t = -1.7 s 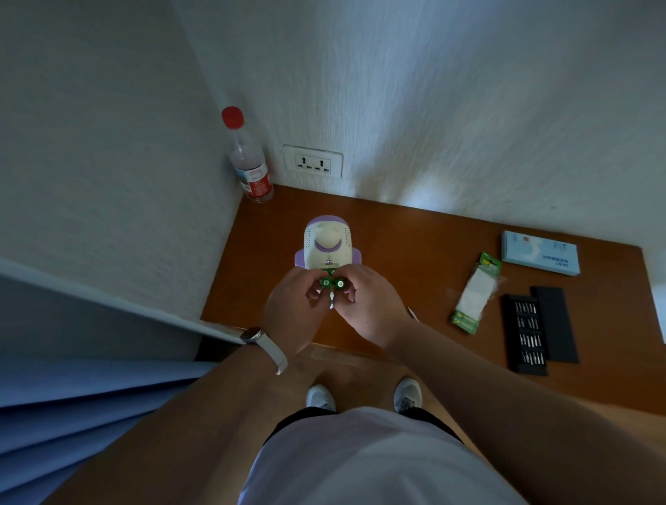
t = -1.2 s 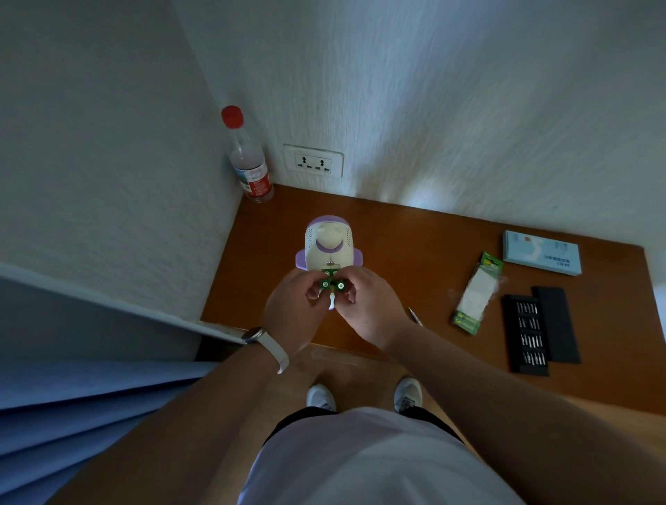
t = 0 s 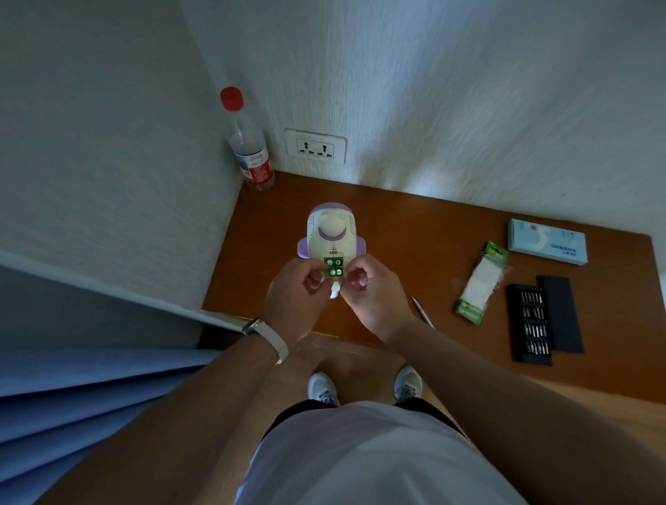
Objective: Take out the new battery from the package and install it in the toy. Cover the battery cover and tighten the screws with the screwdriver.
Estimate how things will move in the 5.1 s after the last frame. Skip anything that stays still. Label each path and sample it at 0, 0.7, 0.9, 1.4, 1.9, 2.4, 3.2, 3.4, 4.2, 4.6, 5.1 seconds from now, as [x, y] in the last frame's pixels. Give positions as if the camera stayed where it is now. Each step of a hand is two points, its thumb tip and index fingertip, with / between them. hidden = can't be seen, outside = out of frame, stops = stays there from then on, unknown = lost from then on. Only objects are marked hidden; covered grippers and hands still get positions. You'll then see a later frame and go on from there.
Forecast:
left hand: [331, 279]/[326, 268] [326, 273]/[322, 268] [334, 275]/[326, 265] [329, 275]/[318, 265] [323, 282]/[319, 268] [323, 278]/[317, 264] [319, 303]/[317, 281] [331, 308]/[326, 284] [420, 321]/[415, 292] [409, 323]/[395, 300] [405, 312]/[392, 297]
right hand: [337, 281]/[347, 274] [337, 281]/[346, 273] [337, 281]/[344, 273] [334, 281]/[341, 273] [334, 283]/[342, 275] [337, 282]/[344, 277] [351, 294]/[351, 274] [359, 298]/[362, 276] [481, 333]/[476, 310] [481, 343]/[474, 322] [473, 336]/[467, 324]

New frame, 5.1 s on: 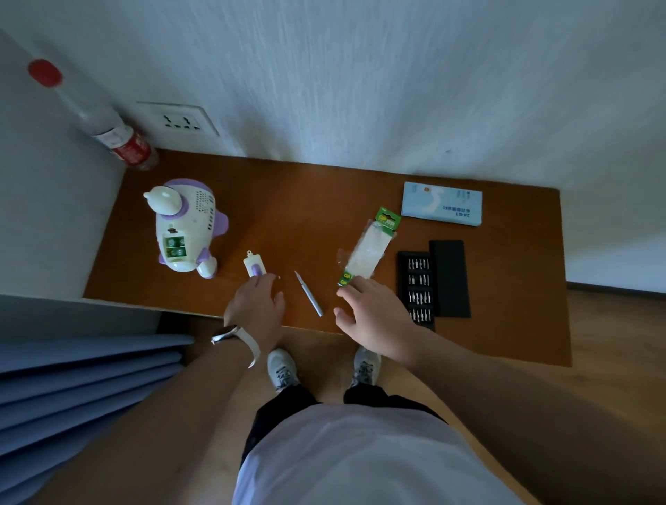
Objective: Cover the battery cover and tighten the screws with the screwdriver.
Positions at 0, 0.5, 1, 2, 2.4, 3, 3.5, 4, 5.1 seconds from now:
silver screwdriver: [309, 294] [306, 290] [308, 291] [321, 269] [311, 256] [299, 251] [297, 247] [305, 255] [319, 285]
tiny metal screw: [279, 277] [279, 277] hidden hidden [269, 229] [250, 230] [247, 234] [264, 237] hidden
left hand: [279, 288]/[272, 273] [273, 276]/[275, 271] [276, 272]/[277, 272] [272, 246]/[273, 241] [259, 228]/[264, 221] [243, 230]/[243, 221] [242, 233]/[243, 218] [259, 239]/[258, 214] [259, 280]/[252, 276]
right hand: [337, 308]/[341, 295] [310, 295]/[322, 292] [308, 294]/[316, 289] [317, 275]/[326, 276] [301, 263]/[310, 263] [289, 256]/[296, 258] [289, 250]/[288, 253] [291, 250]/[290, 255] [319, 287]/[326, 286]

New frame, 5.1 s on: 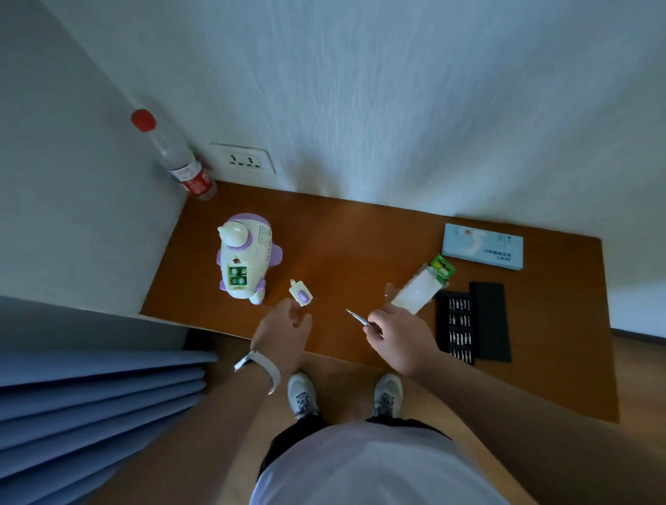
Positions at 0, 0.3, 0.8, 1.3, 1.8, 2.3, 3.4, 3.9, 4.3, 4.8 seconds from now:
white and purple battery cover: [301, 294] [301, 294] [300, 288] [309, 302] [260, 301] [214, 281] [220, 274] [224, 275] stops
left hand: [307, 311]/[301, 306] [308, 291]/[293, 300] [306, 286]/[294, 293] [316, 302]/[310, 306] [276, 302]/[269, 305] [231, 287]/[226, 272] [228, 277]/[227, 262] [230, 279]/[231, 257] [236, 286]/[235, 257] [233, 286]/[231, 256]
right hand: [365, 322]/[370, 321] [372, 335]/[381, 335] [371, 335]/[381, 335] [366, 328]/[376, 330] [273, 302]/[281, 308] [223, 280]/[236, 279] [241, 273]/[242, 274] [241, 285]/[241, 262] [243, 289]/[242, 263] [239, 294]/[241, 261]

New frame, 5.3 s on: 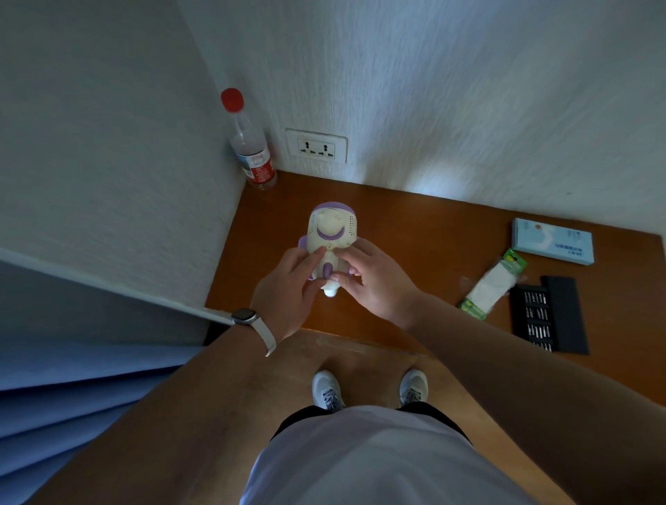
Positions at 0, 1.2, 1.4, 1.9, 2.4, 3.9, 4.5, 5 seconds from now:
white and purple toy: [331, 241] [335, 241] [335, 240] [336, 242] [335, 243] [349, 222] [351, 210] [384, 224]
white and purple battery cover: [328, 266] [332, 267] [332, 266] [334, 267] [333, 269] [350, 256] [365, 260] [383, 275]
silver screwdriver: hidden hidden hidden hidden [442, 320] [392, 256] [415, 257] [450, 247]
left hand: [322, 282]/[318, 249] [325, 260]/[322, 247] [326, 257]/[318, 240] [329, 252]/[316, 237] [333, 255]/[303, 228] [356, 244]/[327, 204] [363, 249]/[313, 188] [392, 253]/[357, 199]
right hand: [332, 277]/[330, 248] [339, 260]/[346, 255] [341, 263]/[345, 252] [401, 294]/[401, 286] [445, 325]/[448, 323] [383, 259]/[390, 259] [406, 262]/[412, 265] [407, 248]/[407, 231]

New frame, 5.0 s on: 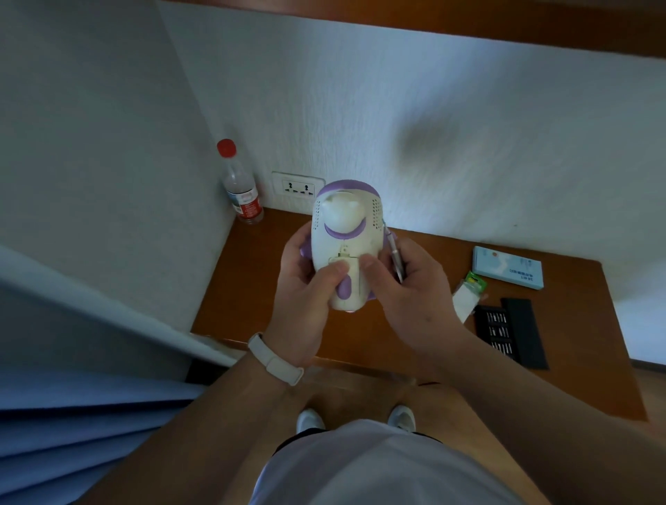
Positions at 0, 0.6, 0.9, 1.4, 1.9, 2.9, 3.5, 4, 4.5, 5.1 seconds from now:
white and purple toy: [348, 243] [375, 236] [381, 229] [374, 239] [345, 265] [322, 270] [335, 238] [323, 230] stops
white and purple battery cover: [346, 281] [370, 269] [374, 266] [372, 276] [352, 293] [333, 296] [357, 264] [345, 256] [349, 258] [350, 261]
silver screwdriver: [395, 256] [421, 246] [430, 245] [424, 241] [386, 259] [385, 313] hidden hidden hidden hidden
left hand: [350, 261]/[325, 222] [346, 247]/[350, 221] [362, 239]/[344, 206] [369, 245]/[357, 225] [345, 269]/[322, 250] [326, 273]/[301, 256] [345, 244]/[306, 221] [329, 235]/[306, 223] [337, 235]/[309, 225] [333, 238]/[304, 227]
right hand: [361, 257]/[364, 246] [394, 244]/[386, 237] [399, 244]/[393, 239] [386, 251]/[406, 245] [387, 263]/[385, 279] [384, 317]/[393, 319] [352, 264]/[366, 254] [336, 267]/[351, 256] [341, 266]/[352, 261] [343, 269]/[355, 265]

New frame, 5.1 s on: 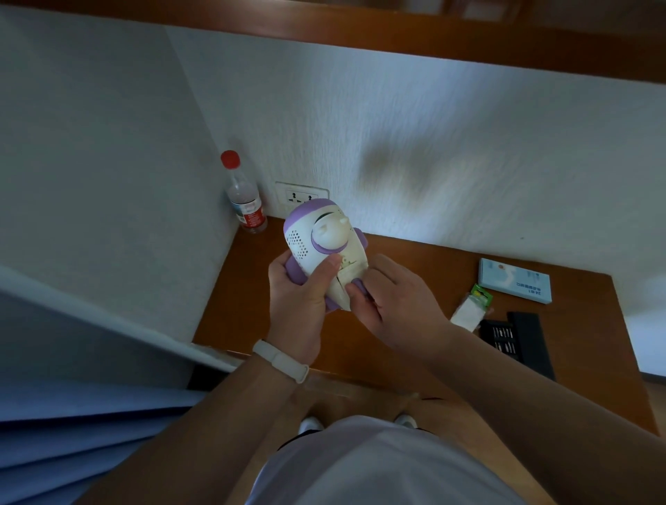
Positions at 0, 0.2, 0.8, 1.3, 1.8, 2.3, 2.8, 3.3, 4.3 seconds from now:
white and purple toy: [326, 251] [324, 253] [330, 260] [335, 265] [366, 240] [383, 239] [383, 239] [374, 224] [345, 234]
white and purple battery cover: [352, 279] [351, 281] [361, 290] [361, 297] [378, 286] [385, 300] [390, 293] [381, 276] [352, 280]
left hand: [335, 255]/[306, 243] [335, 256]/[303, 244] [342, 266]/[301, 249] [346, 270]/[309, 253] [363, 254]/[336, 206] [382, 276]/[344, 202] [382, 271]/[352, 206] [379, 251]/[343, 195] [350, 258]/[315, 211]
right hand: [345, 288]/[357, 283] [345, 288]/[356, 283] [352, 296]/[361, 286] [353, 309]/[363, 301] [372, 262]/[392, 205] [381, 283]/[407, 200] [387, 272]/[400, 198] [373, 254]/[388, 189] [344, 264]/[364, 208]

